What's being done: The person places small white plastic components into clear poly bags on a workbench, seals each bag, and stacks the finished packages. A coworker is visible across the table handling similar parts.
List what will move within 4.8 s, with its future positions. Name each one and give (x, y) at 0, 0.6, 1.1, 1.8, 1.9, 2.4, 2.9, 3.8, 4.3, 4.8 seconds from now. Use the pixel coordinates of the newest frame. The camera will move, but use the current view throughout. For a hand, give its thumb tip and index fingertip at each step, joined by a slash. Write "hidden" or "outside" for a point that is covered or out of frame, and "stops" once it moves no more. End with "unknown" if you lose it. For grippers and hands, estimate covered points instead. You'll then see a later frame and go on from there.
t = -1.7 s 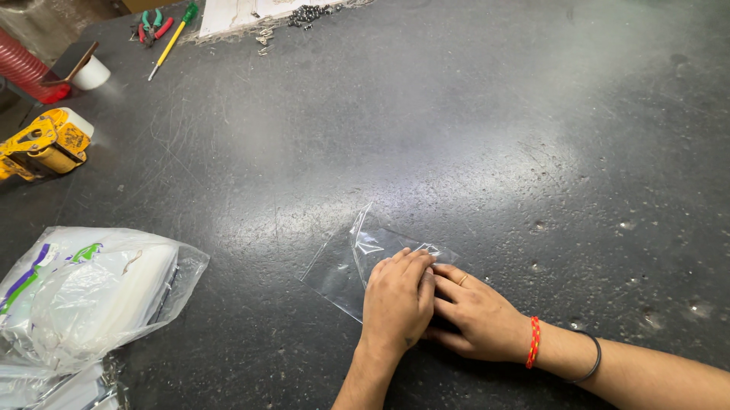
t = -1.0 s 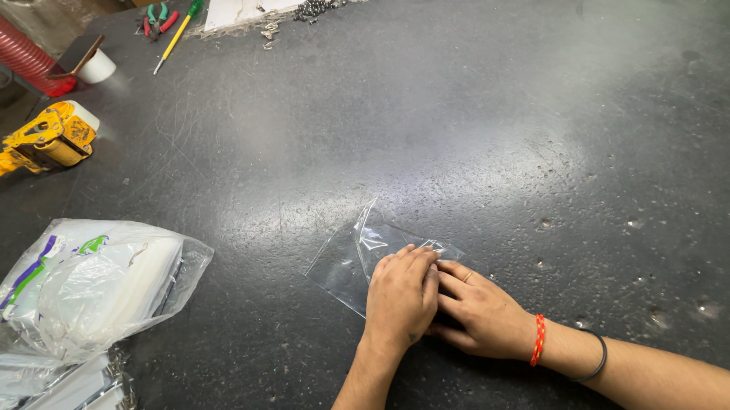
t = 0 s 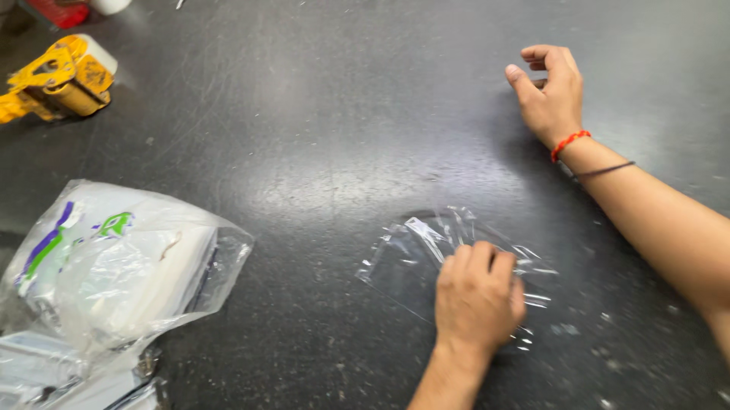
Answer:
clear poly bag: (445, 268) (456, 273) (464, 235) (491, 219) (490, 214) (503, 200) (484, 255) (488, 264) (500, 259) (524, 259)
white plastic housing with metal clips: hidden hidden outside outside outside (561, 118) (564, 211) (509, 242) (602, 310) (644, 335)
left hand: (513, 278)/(510, 267) (506, 293)/(502, 280) (534, 254)/(530, 242) (576, 243)/(566, 235) (577, 242)/(566, 235) (586, 236)/(560, 234) (525, 206)/(511, 197) (453, 203)/(488, 209) (591, 281)/(563, 253) (621, 324)/(589, 291)
right hand: (512, 69)/(525, 54) (483, 85)/(491, 72) (490, 56)/(493, 56) (411, 22)/outside (420, 25)/outside (603, 105)/(595, 103) (593, 216)/(593, 203) (632, 227)/(560, 217) (582, 245)/(547, 225) (624, 238)/(593, 268)

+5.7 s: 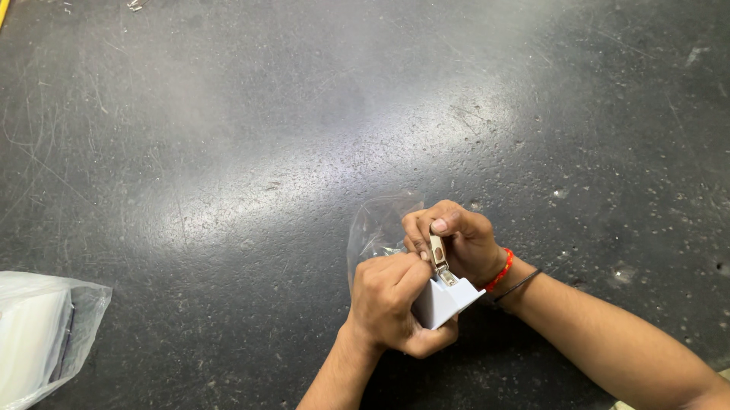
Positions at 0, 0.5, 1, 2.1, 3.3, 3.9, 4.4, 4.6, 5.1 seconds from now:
clear poly bag: (382, 237) (382, 237) (382, 235) (376, 273) (370, 252) (364, 245) (350, 252) (353, 253) (358, 252)
white plastic housing with metal clips: (447, 298) (449, 298) (449, 297) (349, 226) (345, 211) (375, 171) (385, 171) stops
left hand: (445, 310)/(420, 290) (446, 309)/(420, 291) (448, 308)/(421, 289) (319, 209)/(331, 205) (315, 196)/(343, 203) (337, 196)/(346, 187) (357, 201)/(348, 197) (363, 205)/(349, 197) (376, 209)/(348, 192)
right hand: (440, 221)/(444, 254) (438, 219)/(447, 255) (439, 218)/(446, 254) (403, 236)/(376, 216) (395, 227)/(397, 211) (433, 171)/(421, 169) (443, 166)/(429, 168) (445, 165)/(428, 168) (445, 167)/(429, 175)

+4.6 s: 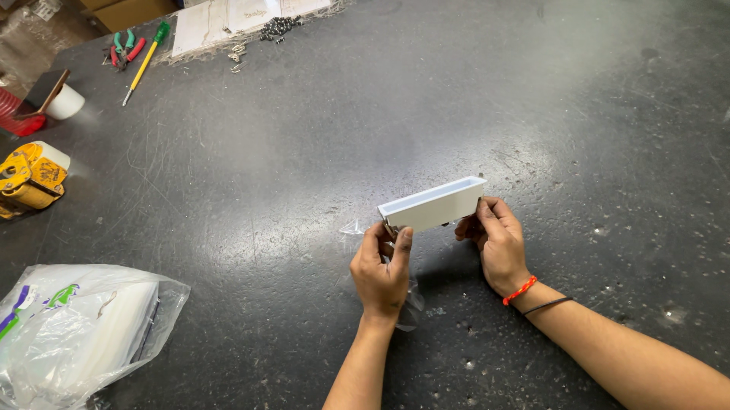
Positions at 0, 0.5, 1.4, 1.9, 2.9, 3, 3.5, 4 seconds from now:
clear poly bag: (397, 277) (402, 276) (421, 308) (426, 311) (437, 313) (437, 313) (437, 312) (411, 299)
white plastic housing with metal clips: (432, 205) (431, 207) (433, 236) (440, 235) (431, 218) (431, 218) (432, 217) (442, 228)
left hand: (409, 232)/(395, 226) (421, 236)/(395, 221) (406, 238)/(433, 255) (419, 253)/(441, 269) (410, 241)/(453, 276) (410, 241)/(453, 276) (413, 243)/(453, 276) (441, 267)/(438, 267)
right hand: (485, 203)/(469, 205) (486, 204)/(470, 211) (457, 271)/(487, 235) (461, 267)/(495, 224) (474, 225)/(468, 197) (473, 224)/(468, 196) (476, 218)/(466, 198) (479, 206)/(468, 196)

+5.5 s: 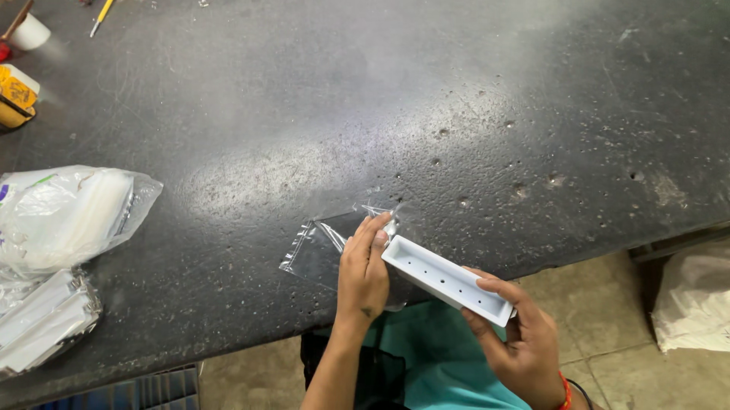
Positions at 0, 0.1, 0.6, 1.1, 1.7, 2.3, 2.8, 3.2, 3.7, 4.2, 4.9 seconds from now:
clear poly bag: (339, 251) (340, 251) (371, 225) (407, 235) (413, 233) (380, 228) (375, 233) (389, 248) (384, 239) (382, 227) (446, 369)
white plastic housing with metal clips: (447, 280) (449, 280) (436, 289) (405, 246) (399, 250) (388, 216) (382, 219) (391, 230) (391, 227) (383, 233) (436, 395)
left hand: (379, 232)/(388, 215) (379, 234)/(388, 216) (408, 247)/(416, 228) (433, 284)/(418, 253) (389, 286)/(380, 299) (381, 292)/(377, 302) (369, 293)/(368, 284) (364, 322)/(369, 313) (360, 277)/(355, 250) (312, 246)/(287, 215) (413, 360)/(414, 313)
right hand: (467, 311)/(479, 279) (469, 314)/(481, 282) (456, 325)/(463, 295) (439, 309)/(432, 265) (404, 303)/(403, 280) (394, 268)/(392, 252) (394, 280)/(393, 250) (485, 300)/(483, 267) (431, 273)/(413, 267) (381, 209)/(375, 206) (488, 385)/(457, 317)

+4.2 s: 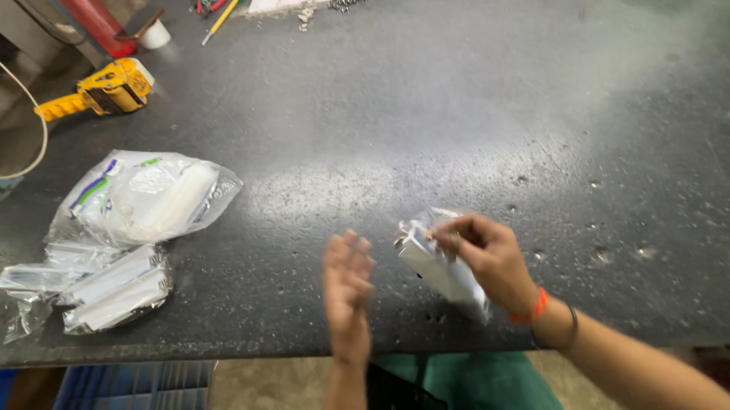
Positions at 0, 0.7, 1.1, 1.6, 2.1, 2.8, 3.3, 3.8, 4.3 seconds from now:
clear poly bag: (443, 262) outside outside outside outside outside outside outside outside
white plastic housing with metal clips: (443, 269) outside outside outside outside outside outside outside outside
left hand: (382, 270)/(357, 233) outside/(462, 359) outside outside/(514, 383) outside outside outside outside outside
right hand: (444, 244)/(438, 240) outside/(511, 374) outside outside outside outside outside outside outside

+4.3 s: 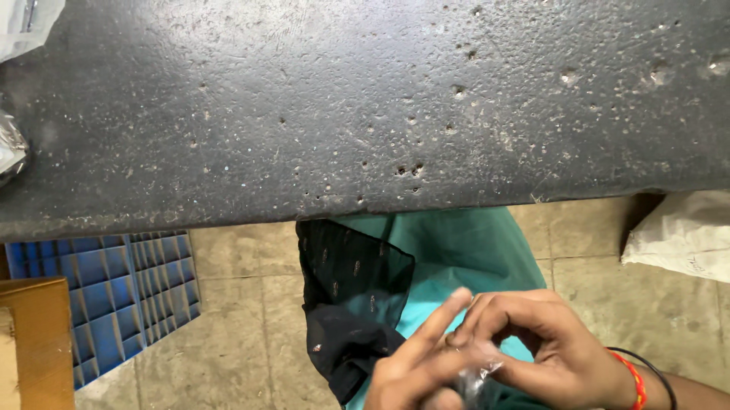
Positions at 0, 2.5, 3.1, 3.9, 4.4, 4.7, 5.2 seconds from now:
clear poly bag: (477, 384) hidden (238, 180) outside outside stops
white plastic housing with metal clips: (473, 391) hidden (239, 180) outside outside stops
left hand: (474, 398)/(477, 352) (439, 256)/(438, 236) (148, 181)/(133, 170) outside outside (39, 1)/(25, 13) outside

